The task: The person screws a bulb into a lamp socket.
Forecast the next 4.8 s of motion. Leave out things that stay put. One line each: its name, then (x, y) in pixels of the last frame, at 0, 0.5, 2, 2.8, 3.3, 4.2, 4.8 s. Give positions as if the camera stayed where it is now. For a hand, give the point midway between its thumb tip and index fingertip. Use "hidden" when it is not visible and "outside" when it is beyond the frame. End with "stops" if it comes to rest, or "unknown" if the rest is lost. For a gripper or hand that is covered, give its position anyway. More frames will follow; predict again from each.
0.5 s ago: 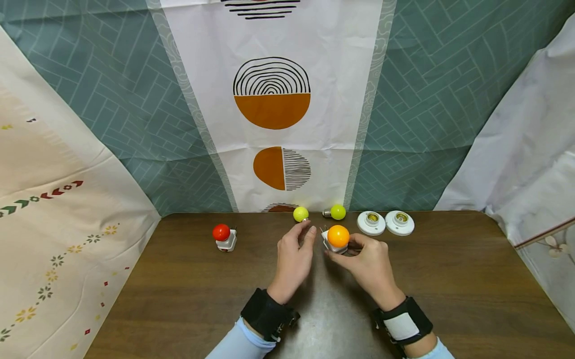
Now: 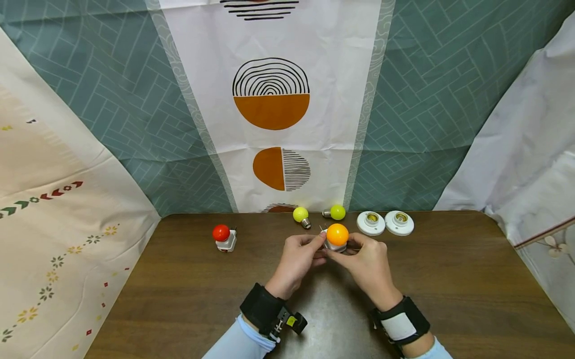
orange light bulb: (337, 234) (333, 237) (266, 234) (256, 232) stops
square white lamp socket: (335, 246) (331, 248) (262, 245) stops
left hand: (323, 237) (320, 239) (255, 234) (244, 231) (242, 219) (300, 235) (307, 244)
right hand: (331, 247) (327, 250) (334, 251) (332, 252) (336, 249) (390, 216) (398, 220)

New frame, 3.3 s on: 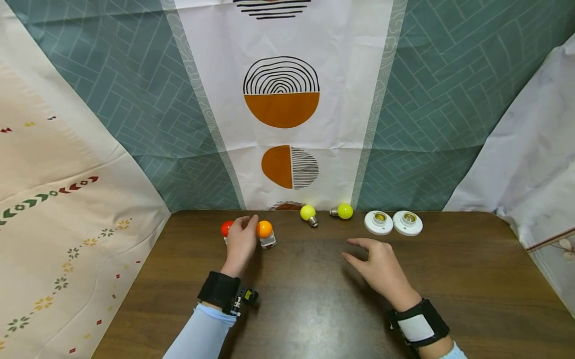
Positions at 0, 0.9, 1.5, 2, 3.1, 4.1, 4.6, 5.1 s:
yellow light bulb: (308, 214) (308, 214) (308, 214) (308, 214) (308, 214) (309, 215) (306, 227) (308, 239)
round white lamp socket: (408, 222) (408, 222) (406, 221) (406, 221) (390, 234) (368, 249) (367, 251) (361, 252)
left hand: (250, 216) (307, 232) (314, 241) (314, 243) (306, 217) (313, 218) (305, 230) (305, 240)
right hand: (344, 247) (398, 215) (407, 219) (402, 223) (387, 236) (363, 250) (362, 252) (358, 251)

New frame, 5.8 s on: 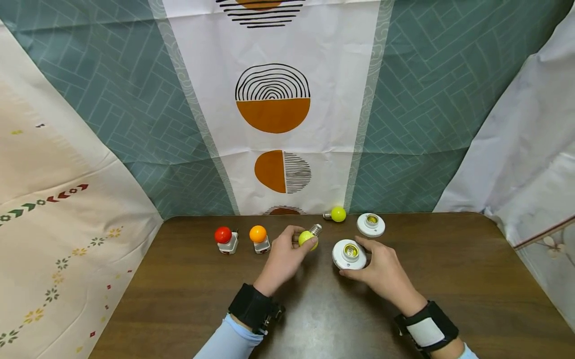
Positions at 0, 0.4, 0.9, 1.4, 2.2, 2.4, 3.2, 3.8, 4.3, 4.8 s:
yellow light bulb: (308, 239) (310, 239) (319, 239) (325, 242) (334, 247) stops
round white lamp socket: (349, 255) (343, 257) (339, 260) stops
left hand: (309, 236) (312, 231) (320, 235) (326, 240) (339, 250) (338, 248) stops
right hand: (347, 255) (340, 258) (335, 260) (333, 259) (329, 262) stops

